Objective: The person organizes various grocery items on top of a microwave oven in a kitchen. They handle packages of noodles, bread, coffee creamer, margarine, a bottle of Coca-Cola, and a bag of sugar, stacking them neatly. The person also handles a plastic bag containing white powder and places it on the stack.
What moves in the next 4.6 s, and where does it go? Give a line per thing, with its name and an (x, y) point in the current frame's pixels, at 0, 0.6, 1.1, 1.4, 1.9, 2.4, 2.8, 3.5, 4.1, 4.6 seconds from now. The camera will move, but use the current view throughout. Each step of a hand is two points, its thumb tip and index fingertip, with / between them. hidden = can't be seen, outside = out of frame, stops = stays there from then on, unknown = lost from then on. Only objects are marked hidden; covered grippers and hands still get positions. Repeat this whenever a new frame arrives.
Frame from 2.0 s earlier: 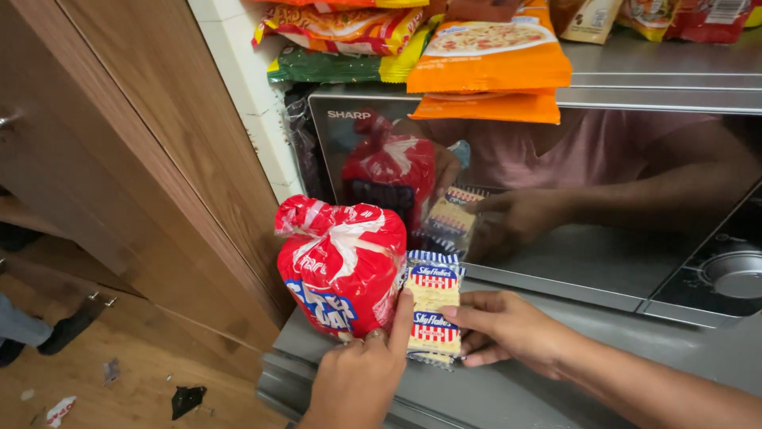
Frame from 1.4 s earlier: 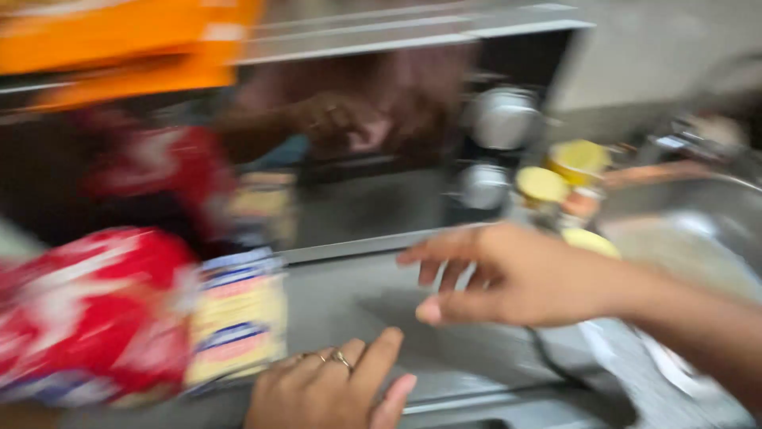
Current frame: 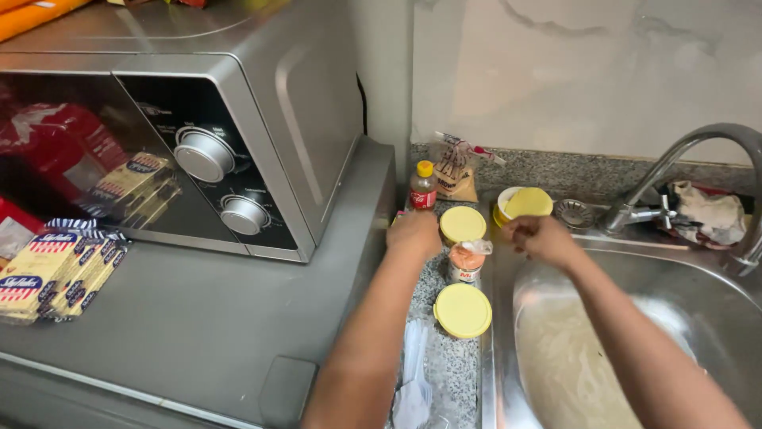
bag of brown sugar: (455, 170) (455, 170) (460, 179) (474, 160) (524, 126) outside outside outside outside outside
left hand: (430, 239)/(427, 235) (446, 221)/(443, 194) (450, 213)/(449, 195) (458, 197)/(455, 181) (502, 104)/(500, 100) outside outside outside outside outside
right hand: (513, 239)/(507, 235) (466, 188)/(480, 178) (468, 179)/(470, 174) (492, 155)/(491, 154) (575, 79)/(575, 89) outside/(349, 9) outside outside outside outside

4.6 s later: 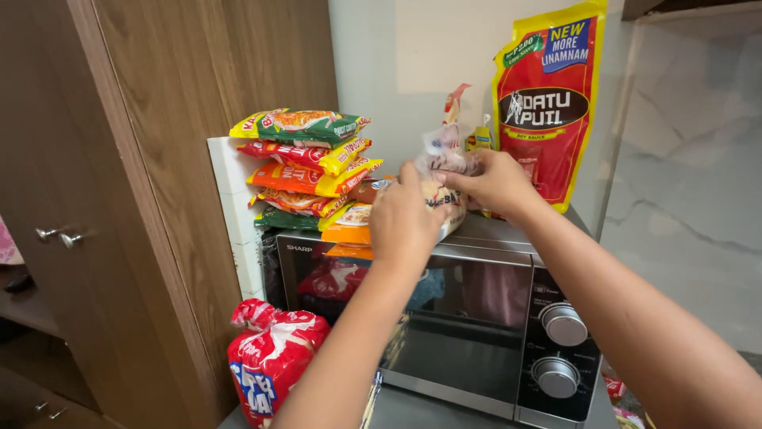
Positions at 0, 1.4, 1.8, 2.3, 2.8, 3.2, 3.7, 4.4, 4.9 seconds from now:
bag of brown sugar: (445, 191) (444, 196) (450, 179) (455, 199) (453, 202) (428, 210) stops
left hand: (448, 212)/(412, 175) (379, 131)/(371, 134) (474, 217)/(443, 192) (408, 216)/(395, 193) (427, 233)/(428, 203) (427, 262)/(429, 230) outside outside/(663, 424) outside/(662, 417)
right hand: (440, 185)/(457, 171) (473, 167)/(483, 152) (454, 148)/(423, 128) (471, 132)/(451, 113) (457, 188)/(456, 158) (472, 212)/(470, 169) outside/(719, 388) outside outside

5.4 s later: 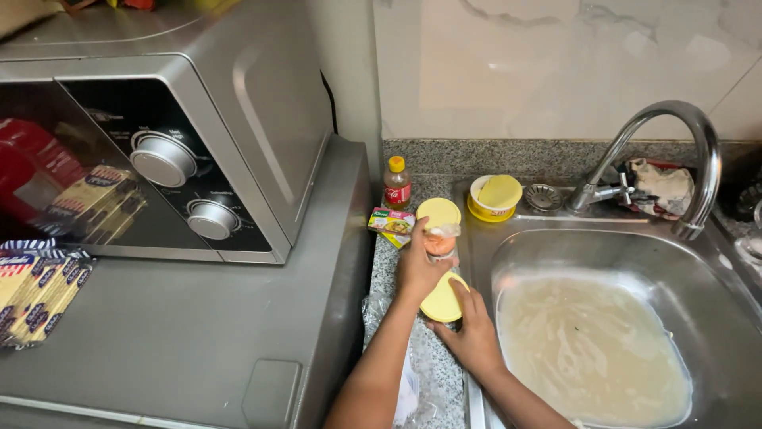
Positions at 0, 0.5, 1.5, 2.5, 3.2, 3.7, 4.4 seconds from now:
yellow margarine tub (orange-tinted): (444, 298) (471, 267) (473, 197) outside outside outside outside
yellow margarine tub (pale): (438, 216) (438, 216) (470, 219) outside (104, 1) (111, 0) outside
white can with orange plastic-wrapped top: (439, 245) (414, 230) (436, 209) outside outside outside outside
left hand: (451, 264)/(425, 219) (434, 244)/(400, 213) (454, 221)/(419, 192) outside outside outside outside
right hand: (431, 327)/(456, 280) (455, 288)/(484, 251) (456, 224)/(485, 183) outside (105, 3)/outside outside outside

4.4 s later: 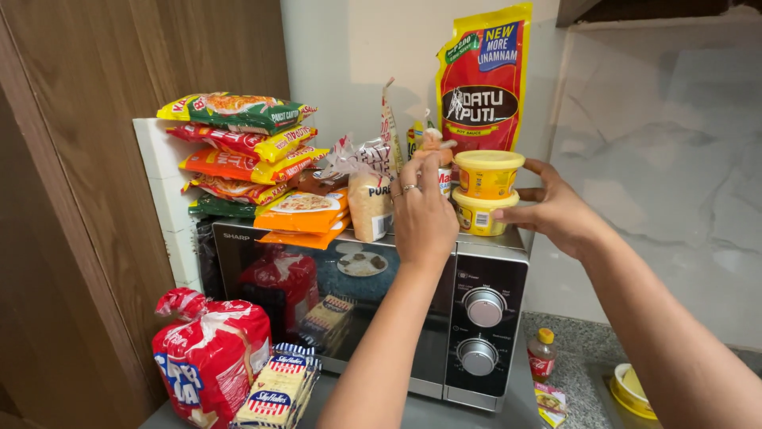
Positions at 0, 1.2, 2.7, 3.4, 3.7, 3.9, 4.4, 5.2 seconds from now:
yellow margarine tub (orange-tinted): (487, 173) (490, 170) hidden hidden hidden (514, 166) stops
yellow margarine tub (pale): (482, 213) (487, 209) hidden hidden (504, 221) stops
clear bag of white plastic cutlery: outside outside outside outside outside (663, 377) (409, 411) (483, 154)
left hand: (439, 201)/(436, 154) (442, 200)/(447, 172) (635, 414)/(628, 410) outside (670, 395)/(636, 356) (717, 416)/(641, 289) outside/(370, 397) (433, 257)/(440, 236)
right hand: (492, 215)/(526, 160) (487, 217)/(525, 168) outside outside outside (737, 414)/(744, 416) outside (468, 206)/(489, 196)

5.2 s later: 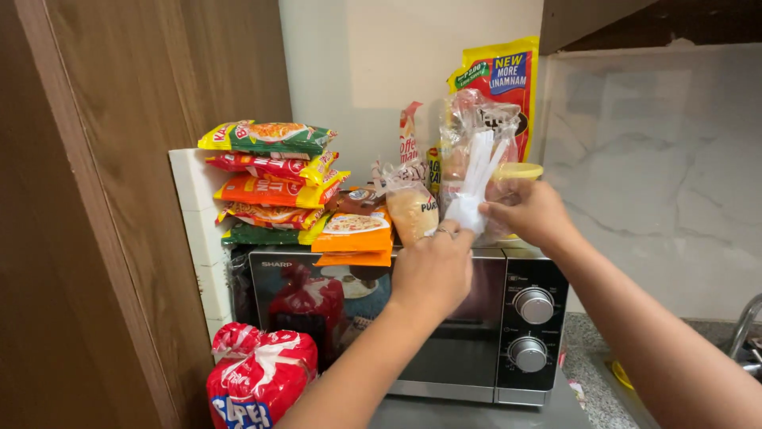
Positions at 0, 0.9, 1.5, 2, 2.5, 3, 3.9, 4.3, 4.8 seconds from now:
clear bag of white plastic cutlery: (479, 173) (478, 186) (468, 162) (478, 171) (451, 182) (453, 196) (426, 193) stops
Knorr pork cubes box: (576, 393) (576, 393) (576, 393) (576, 393) (576, 393) (576, 393) (542, 408) (531, 413) (515, 404)
left hand: (466, 256)/(467, 239) (498, 275)/(474, 246) (484, 236)/(448, 183) (444, 226)/(426, 182) (442, 248)/(446, 237) (454, 267)/(451, 259) (594, 357)/(592, 359) (535, 418)/(527, 423) (542, 411)/(516, 407)
right hand: (477, 215)/(491, 206) (493, 214)/(507, 207) (475, 190)/(479, 185) (487, 213)/(501, 190) (465, 229)/(477, 208) (486, 250)/(503, 222) (638, 360)/(633, 352) outside/(553, 395) (545, 375)/(546, 367)

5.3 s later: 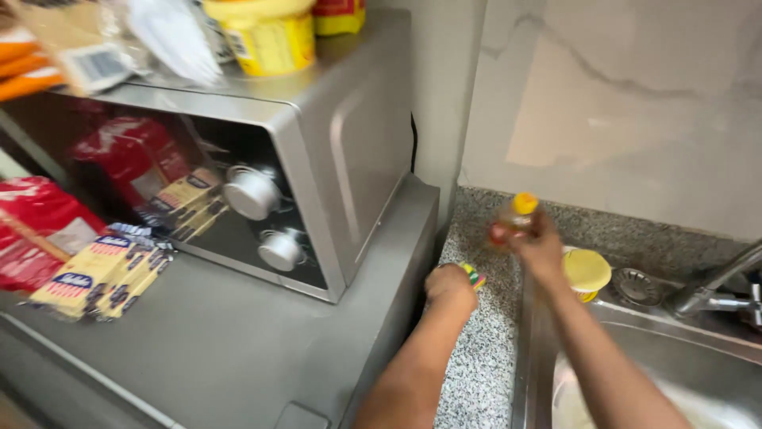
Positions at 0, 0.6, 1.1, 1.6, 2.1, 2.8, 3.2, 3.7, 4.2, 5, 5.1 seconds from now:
small Coca-Cola bottle with yellow cap: (513, 224) (448, 153) outside outside outside outside outside outside outside outside outside
Knorr pork cubes box: (470, 276) (390, 213) outside outside (92, 165) (94, 165) (125, 146) (127, 164) outside hidden hidden
left hand: (463, 287)/(453, 284) (324, 252)/(340, 198) outside outside (29, 220)/(66, 155) (30, 226)/(79, 158) (71, 198)/(108, 150) (62, 213)/(111, 170) outside outside outside
right hand: (489, 225)/(521, 211) (500, 170)/(519, 119) (37, 33)/outside (86, 88)/(118, 8) outside/(19, 118) outside/(61, 146) outside/(23, 112) outside/(100, 104) outside outside outside

